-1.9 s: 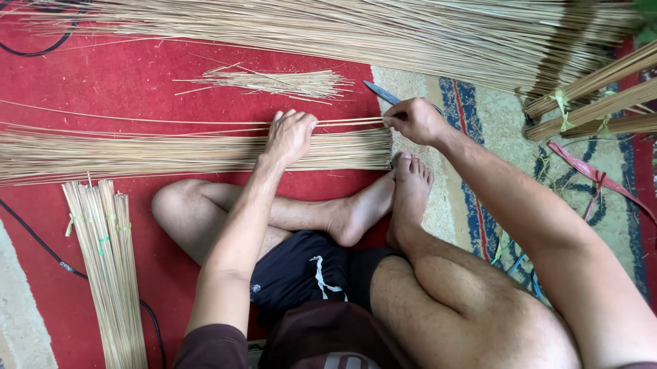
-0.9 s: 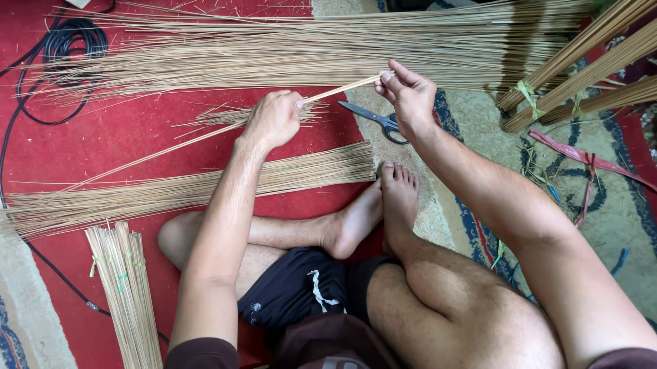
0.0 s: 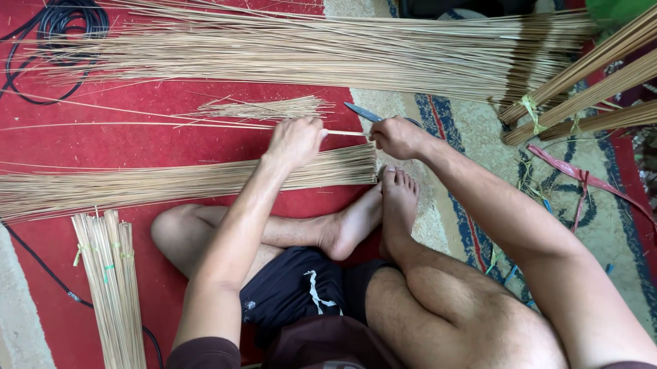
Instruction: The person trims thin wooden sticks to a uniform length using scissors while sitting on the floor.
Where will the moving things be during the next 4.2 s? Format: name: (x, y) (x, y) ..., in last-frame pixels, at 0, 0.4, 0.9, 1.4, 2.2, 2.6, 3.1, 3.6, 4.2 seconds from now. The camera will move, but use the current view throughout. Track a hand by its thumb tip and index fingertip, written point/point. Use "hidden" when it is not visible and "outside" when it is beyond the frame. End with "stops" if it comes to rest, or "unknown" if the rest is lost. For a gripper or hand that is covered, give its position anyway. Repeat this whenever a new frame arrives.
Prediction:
pair of thin wooden sticks: (190, 122) (256, 137) (293, 140) (337, 147) (362, 163) (358, 157) (345, 147) (319, 137) (271, 148)
left hand: (319, 133)/(313, 135) (345, 150)/(342, 153) (340, 152)/(340, 152) (331, 147)/(330, 147) (339, 148)/(334, 147) (338, 153)/(338, 153) (338, 149)/(336, 147) (332, 144)/(328, 140) (333, 147)/(327, 140)
right hand: (375, 138)/(376, 146) (361, 156)/(363, 156) (363, 159)/(366, 160) (364, 158)/(371, 163) (363, 166)/(363, 169) (364, 161)/(364, 166) (351, 151)/(352, 155) (357, 143)/(362, 148) (345, 138)/(348, 139)

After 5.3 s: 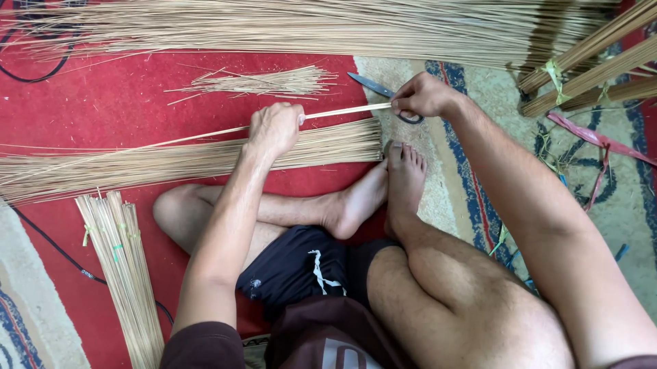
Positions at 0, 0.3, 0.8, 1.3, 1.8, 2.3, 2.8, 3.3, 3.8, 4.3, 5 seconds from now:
pair of thin wooden sticks: (210, 134) (219, 139) (222, 145) hidden hidden hidden hidden hidden hidden hidden hidden
left hand: (295, 122)/(298, 125) (296, 129)/(297, 133) (298, 139)/(296, 136) (299, 138)/(291, 135) (302, 145)/(296, 141) (296, 145)/(292, 140) (294, 141)/(289, 131) (305, 147)/(303, 134) (311, 144)/(307, 123) (314, 141)/(309, 127) (320, 119)/(315, 104)
right hand: (398, 106)/(392, 106) (396, 117)/(393, 115) (393, 122)/(392, 118) (390, 124)/(388, 119) (386, 132)/(385, 126) (393, 128)/(390, 123) (391, 131)/(388, 126) (411, 136)/(408, 134) (408, 120)/(404, 117) (397, 114)/(392, 115) (395, 79)/(396, 79)

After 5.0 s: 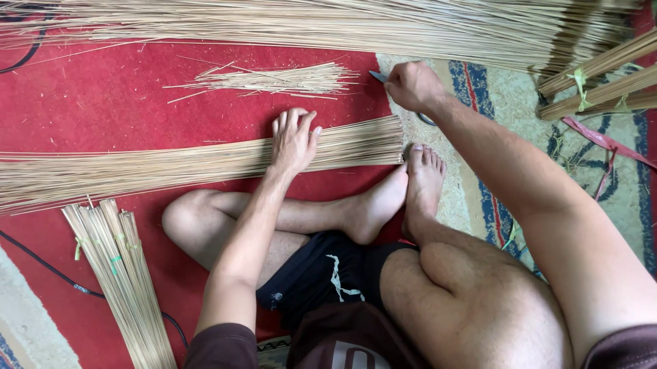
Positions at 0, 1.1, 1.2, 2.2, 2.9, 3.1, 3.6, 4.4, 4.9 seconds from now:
single thin wooden stick: hidden hidden hidden (233, 123) (240, 138) (234, 141) (233, 152) (235, 159) hidden
left hand: (319, 128)/(314, 113) (304, 49)/(304, 39) (302, 52)/(304, 41) (289, 116)/(290, 115) (293, 129)/(295, 125) (307, 130)/(306, 128) (326, 128)/(327, 128) (331, 148)/(330, 148) (331, 150)/(327, 148)
right hand: (394, 87)/(395, 86) (377, 49)/(380, 50) (376, 47)/(380, 52) (394, 109)/(399, 107) (404, 109)/(411, 107) (404, 111)/(409, 110) (389, 113)/(390, 112) (395, 133)/(394, 132) (393, 139)/(395, 138)

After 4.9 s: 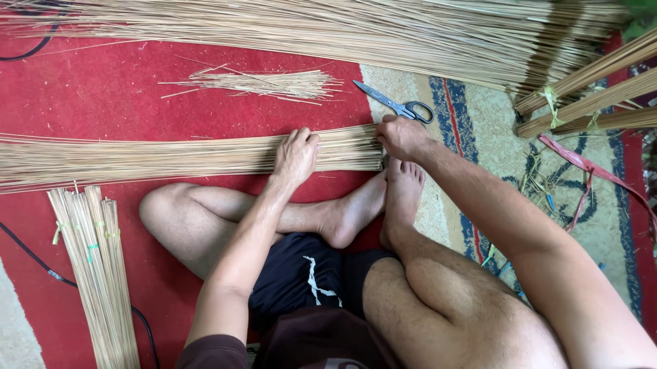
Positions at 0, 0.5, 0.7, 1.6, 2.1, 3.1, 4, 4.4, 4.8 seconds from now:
pair of thin wooden sticks: hidden hidden hidden hidden (219, 151) (220, 148) (227, 155) (204, 130) (214, 135)
left hand: (317, 147)/(314, 145) (319, 149)/(317, 146) (320, 151)/(317, 147) (320, 149)/(317, 143) (317, 137)/(313, 139) (319, 125)/(311, 134) (330, 132)/(333, 141) (335, 135)/(335, 138) (353, 154)/(351, 152)
right hand: (379, 140)/(382, 139) (380, 140)/(382, 140) (380, 140)/(382, 140) (381, 138)/(384, 133) (385, 131)/(384, 124) (397, 110)/(405, 100) (411, 112)/(423, 100) (421, 112)/(431, 92) (391, 158)/(387, 155)

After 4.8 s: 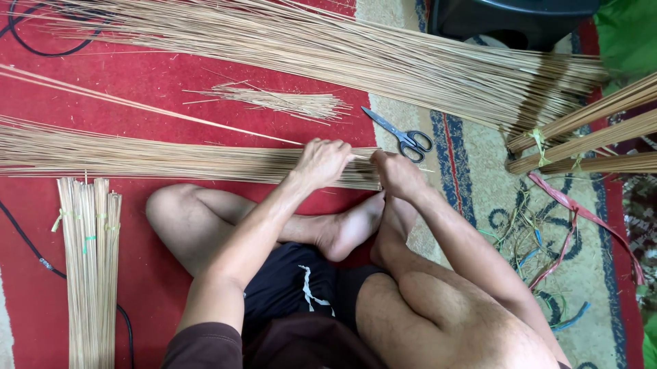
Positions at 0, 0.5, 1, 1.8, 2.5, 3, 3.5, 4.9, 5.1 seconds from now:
black-handled scissors: (400, 135) (400, 135) (400, 135) (400, 135) (400, 135) (400, 135) (400, 135) (399, 130) (402, 119)
pair of thin wooden sticks: (216, 124) (245, 128) (275, 132) (356, 160) (390, 194) (402, 210) (402, 208) (381, 213) (377, 211)
left hand: (345, 158)/(343, 156) (346, 154)/(340, 152) (354, 157)/(352, 156) (338, 153)/(336, 152) (356, 176)/(355, 175) (352, 177)/(349, 176) (296, 127)/(292, 119) (300, 139)/(306, 131) (305, 137)/(309, 127)
right hand: (380, 165)/(376, 163) (376, 160)/(374, 159) (371, 165)/(373, 166) (376, 173)/(382, 179) (374, 184)/(370, 193) (368, 184)/(363, 191) (373, 184)/(365, 188) (422, 152)/(429, 143) (435, 139)/(439, 125)

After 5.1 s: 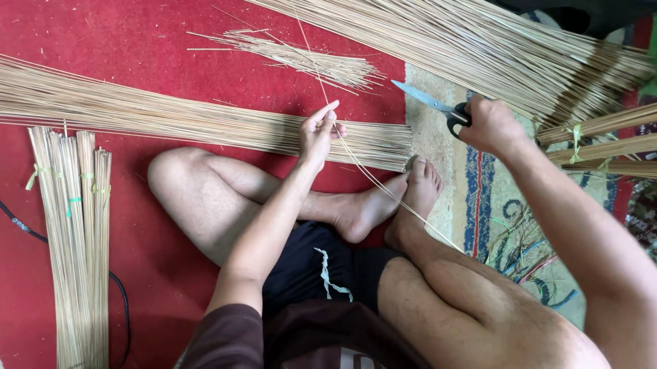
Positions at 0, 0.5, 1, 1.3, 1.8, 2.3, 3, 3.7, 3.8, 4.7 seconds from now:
black-handled scissors: (446, 110) (397, 102) (382, 105) (381, 104) (378, 106) (375, 107) (393, 93) (422, 103) (428, 113) (428, 113)
pair of thin wooden sticks: (397, 200) (397, 198) (399, 201) (400, 202) (401, 206) (398, 206) (409, 210) (431, 216) (433, 215) (378, 164)
left hand: (330, 113)/(335, 102) (342, 114)/(347, 106) (347, 116)/(354, 110) (348, 116)/(355, 109) (348, 116)/(356, 110) (345, 117)/(352, 112) (339, 115)/(345, 111) (321, 112)/(325, 106) (316, 103)/(319, 97) (300, 107)/(313, 101)
right hand: (463, 133)/(467, 119) (395, 130)/(429, 110) (388, 131)/(422, 116) (388, 131)/(420, 116) (382, 134)/(419, 119) (380, 131)/(412, 115) (402, 120)/(420, 109) (420, 119)/(426, 116) (397, 143)/(402, 149) (383, 164)/(378, 174)

